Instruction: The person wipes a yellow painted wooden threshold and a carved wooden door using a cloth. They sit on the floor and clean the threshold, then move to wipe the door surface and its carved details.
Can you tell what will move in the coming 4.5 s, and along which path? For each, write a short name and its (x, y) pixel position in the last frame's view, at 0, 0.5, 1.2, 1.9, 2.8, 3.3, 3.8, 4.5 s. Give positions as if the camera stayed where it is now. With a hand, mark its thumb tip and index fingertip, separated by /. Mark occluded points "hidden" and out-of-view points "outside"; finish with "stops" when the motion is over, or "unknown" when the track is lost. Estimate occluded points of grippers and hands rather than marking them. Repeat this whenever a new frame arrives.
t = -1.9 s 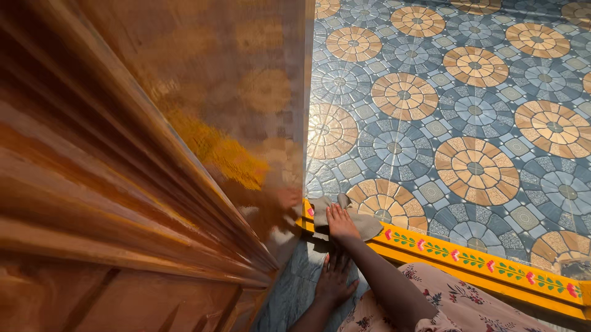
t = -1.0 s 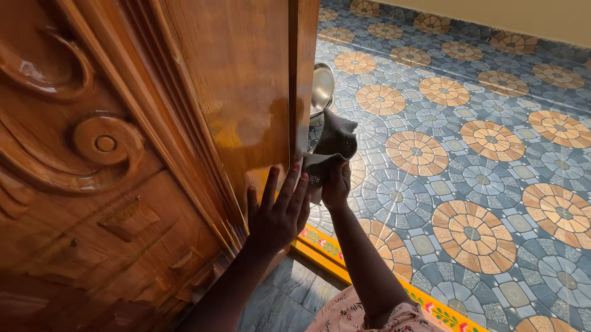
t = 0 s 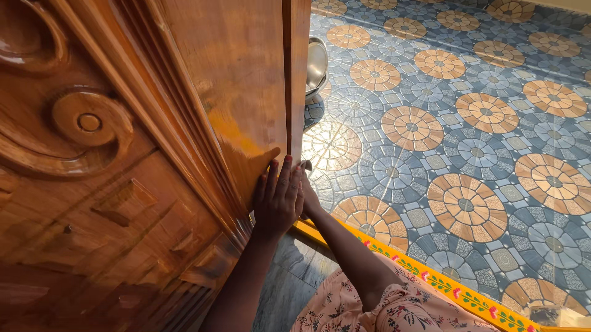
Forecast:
grey cleaning cloth: (304, 167) (307, 126) (310, 182) (314, 178) (309, 146) (310, 198) (310, 153) (310, 195)
left hand: (298, 187)/(296, 167) (286, 212)/(280, 192) (298, 206)/(292, 188) (296, 206)/(291, 186) (288, 195)/(282, 175) (291, 190)/(284, 171) (289, 196)/(284, 176) (291, 185)/(285, 166)
right hand: (282, 185)/(291, 161) (286, 134)/(308, 110) (296, 189)/(315, 171) (295, 189)/(313, 172) (296, 156)/(313, 139) (301, 201)/(312, 188) (298, 165)/(311, 148) (301, 203)/(310, 189)

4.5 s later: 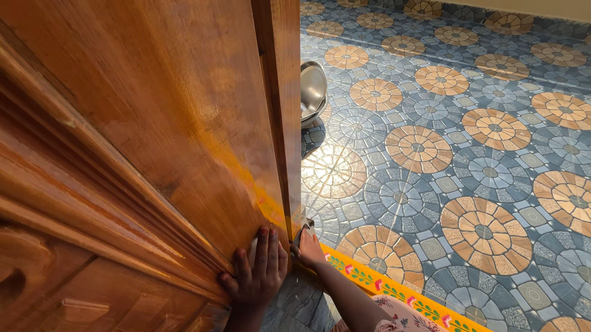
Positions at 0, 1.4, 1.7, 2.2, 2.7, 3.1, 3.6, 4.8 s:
grey cleaning cloth: (302, 234) (305, 244) (291, 214) (294, 193) (300, 240) (291, 193) (297, 209) (305, 174)
left hand: (278, 246)/(270, 227) (280, 245)/(273, 226) (271, 245)/(263, 225) (272, 240)/(264, 221) (273, 239)/(267, 219) (271, 229)/(264, 208) (274, 243)/(265, 225) (278, 237)/(269, 219)
right hand: (293, 245)/(302, 227) (291, 251)/(304, 241) (283, 224)/(291, 207) (282, 205)/(299, 184) (293, 244)/(302, 227) (282, 204)/(294, 186) (283, 216)/(299, 195) (288, 190)/(307, 172)

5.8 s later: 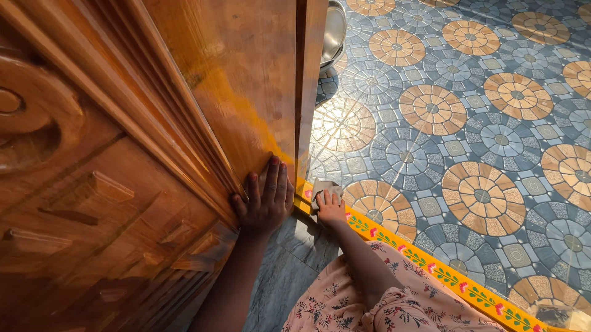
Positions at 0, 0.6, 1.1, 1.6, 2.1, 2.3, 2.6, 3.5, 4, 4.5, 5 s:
grey cleaning cloth: (325, 194) (364, 215) (335, 198) (342, 203) (365, 214) (349, 207) (340, 203) (360, 219) (368, 265) (381, 251) (237, 272)
left hand: (285, 179)/(279, 161) (286, 171)/(281, 152) (309, 184)/(306, 165) (292, 167)/(287, 148) (291, 162)/(288, 144) (304, 181)/(300, 162) (315, 199)/(312, 180) (295, 179)/(293, 166) (357, 273)/(357, 256) outside/(262, 321) (264, 329)/(266, 310)
right hand: (315, 212)/(317, 192) (343, 231)/(358, 210) (314, 211)/(328, 193) (323, 219)/(338, 192) (349, 231)/(361, 207) (328, 223)/(342, 200) (318, 221)/(329, 194) (343, 226)/(341, 216) (393, 263)/(377, 261) (370, 292)/(350, 291) outside/(171, 308)

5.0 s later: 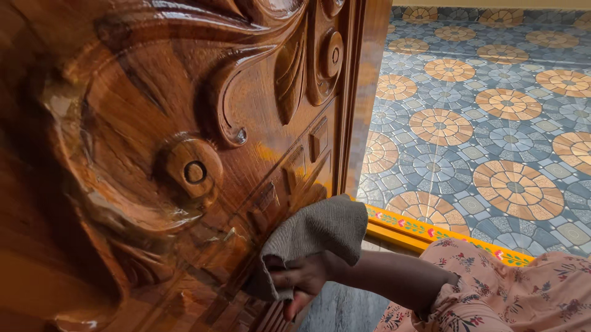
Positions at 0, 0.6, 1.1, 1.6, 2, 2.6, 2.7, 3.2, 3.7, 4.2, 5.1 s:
grey cleaning cloth: (309, 238) (357, 130) (284, 205) (332, 144) (339, 159) (332, 229) (329, 213) (305, 141) (311, 223) (350, 141) (344, 217)
left hand: outside/(313, 320) (328, 322)/(321, 304) (324, 280)/(318, 270) (283, 222)/(257, 212) (287, 227)/(258, 216) (276, 227)/(246, 221) (278, 225)/(248, 223) (280, 225)/(250, 216) (298, 240)/(253, 231) (272, 237)/(240, 243) (270, 229)/(237, 230)
right hand: (299, 317)/(265, 281) (339, 162)/(334, 121) (268, 228)/(247, 224) (318, 146)/(320, 102) (335, 164)/(336, 142) (324, 239)/(324, 213) (322, 227)/(323, 196) (274, 180)/(290, 107) (300, 247)/(304, 213) (338, 156)/(347, 137) (332, 230)/(337, 206)

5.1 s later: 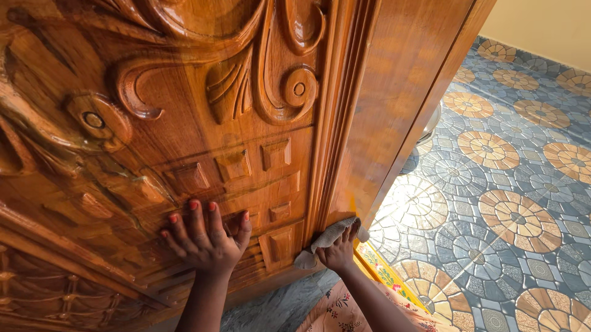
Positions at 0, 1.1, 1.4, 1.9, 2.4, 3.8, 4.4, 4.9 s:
grey cleaning cloth: (331, 240) (318, 247) (316, 211) (273, 183) (298, 224) (322, 212) (269, 155) (281, 216)
left hand: (244, 217)/(211, 203) (241, 222)/(208, 209) (241, 232)/(209, 220) (245, 233)/(208, 207) (239, 245)/(198, 216) (237, 244)/(201, 213) (235, 232)/(198, 205) (235, 238)/(197, 212)
right hand: (315, 247)/(327, 226) (297, 265)/(305, 243) (291, 234)/(314, 200) (242, 211)/(255, 169) (276, 243)/(287, 215) (296, 228)/(300, 207) (228, 189)/(251, 142) (259, 238)/(270, 211)

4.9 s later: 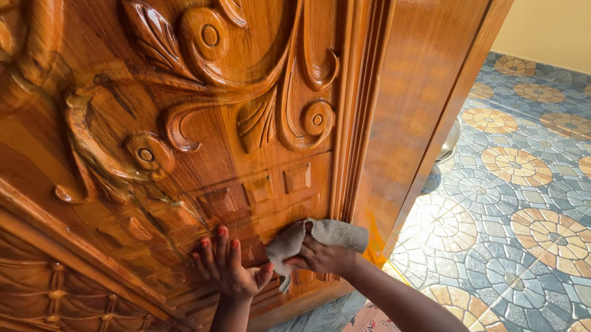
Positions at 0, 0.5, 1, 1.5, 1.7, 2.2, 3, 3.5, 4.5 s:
grey cleaning cloth: (312, 242) (384, 166) (368, 218) (362, 235) (369, 187) (318, 228) (302, 260) (290, 263) (165, 297)
left hand: (268, 266)/(234, 238) (264, 267)/(233, 241) (262, 255)/(231, 236) (261, 258)/(235, 239) (259, 257)/(235, 236) (272, 263)/(244, 244) (323, 295)/(307, 271) (329, 273)/(309, 247) (231, 280)/(142, 272)
right hand: (289, 263)/(302, 237) (346, 185)/(370, 148) (340, 230)/(374, 201) (337, 245)/(353, 232) (335, 206)/(367, 169) (278, 255)/(290, 222) (304, 239)/(289, 226) (297, 259)/(298, 232) (327, 269)/(351, 235)

